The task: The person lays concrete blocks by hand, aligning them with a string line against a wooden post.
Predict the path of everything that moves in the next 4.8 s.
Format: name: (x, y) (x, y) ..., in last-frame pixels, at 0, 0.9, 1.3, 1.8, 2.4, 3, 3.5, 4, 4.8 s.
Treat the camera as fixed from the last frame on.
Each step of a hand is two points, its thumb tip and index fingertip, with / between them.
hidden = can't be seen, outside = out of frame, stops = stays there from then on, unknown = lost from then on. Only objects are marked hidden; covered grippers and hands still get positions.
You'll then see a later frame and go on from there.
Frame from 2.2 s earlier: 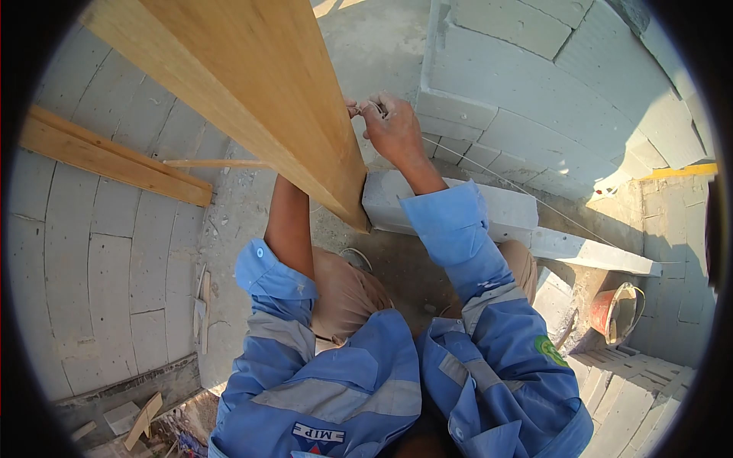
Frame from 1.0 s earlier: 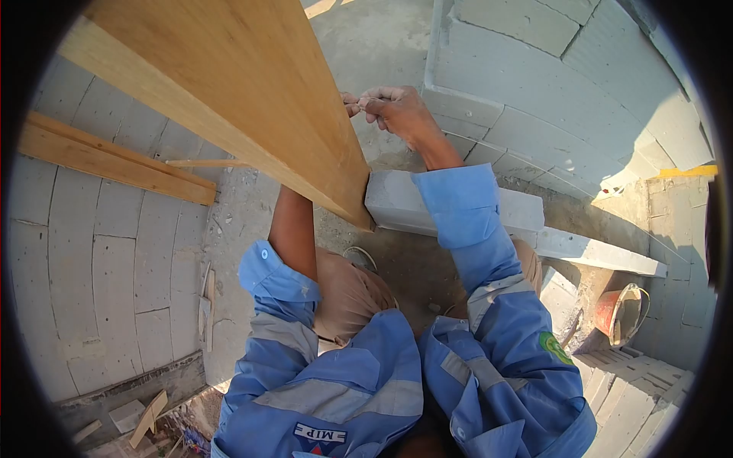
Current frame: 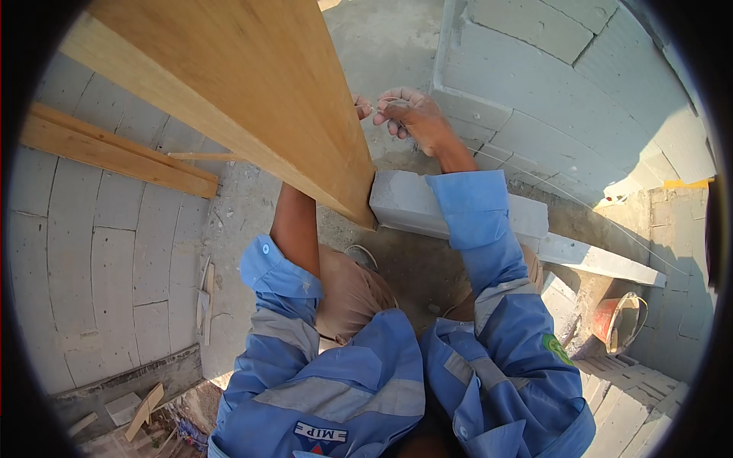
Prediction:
thin white string line: (510, 165) (509, 164) (514, 164) (508, 124) (509, 159) (508, 156) (508, 157) (513, 155) (512, 153)
left hand: (368, 106)/(367, 109) (364, 113)/(372, 98) (371, 108)/(372, 108) (367, 102)/(362, 112) (365, 103)/(362, 114) (350, 105)/(355, 105) (364, 106)/(352, 116) (358, 105)/(351, 110) (331, 105)/(327, 103)
right hand: (381, 106)/(381, 104) (377, 109)/(378, 112) (379, 105)/(380, 108) (402, 101)/(407, 91) (379, 104)/(379, 100) (378, 114)/(371, 107) (371, 101)/(373, 100) (355, 86)/(351, 91) (318, 81)/(310, 88)

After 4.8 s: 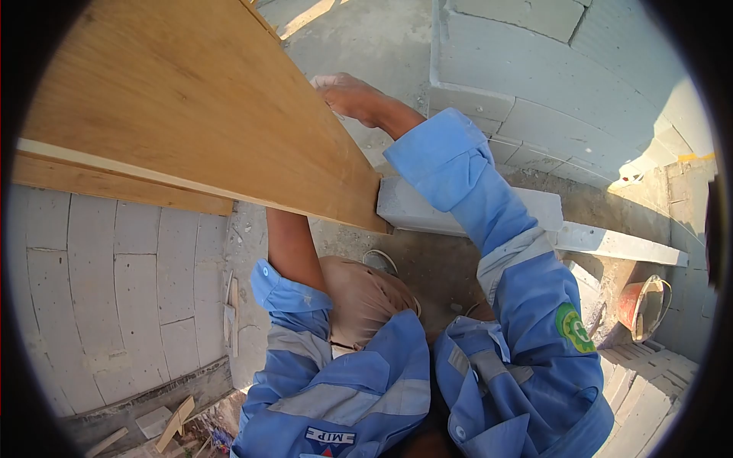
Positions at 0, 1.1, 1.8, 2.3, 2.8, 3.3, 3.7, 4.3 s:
thin white string line: (515, 145) (509, 147) (378, 150) (564, 175) (538, 186) (492, 180) (509, 182) (537, 186)
left hand: (323, 120)/(319, 118) (315, 126)/(318, 112) (295, 149)/(299, 164) (296, 138)/(294, 126) (319, 168)/(312, 149) (332, 168)/(337, 170) (335, 173)/(334, 164) (320, 185)/(310, 170)
right hand: (308, 97)/(302, 103) (340, 115)/(345, 120) (399, 174)/(403, 163) (446, 155)/(436, 159) (425, 208)/(417, 212) (358, 234)/(360, 237) (340, 244)/(345, 254) (328, 242)/(326, 255)

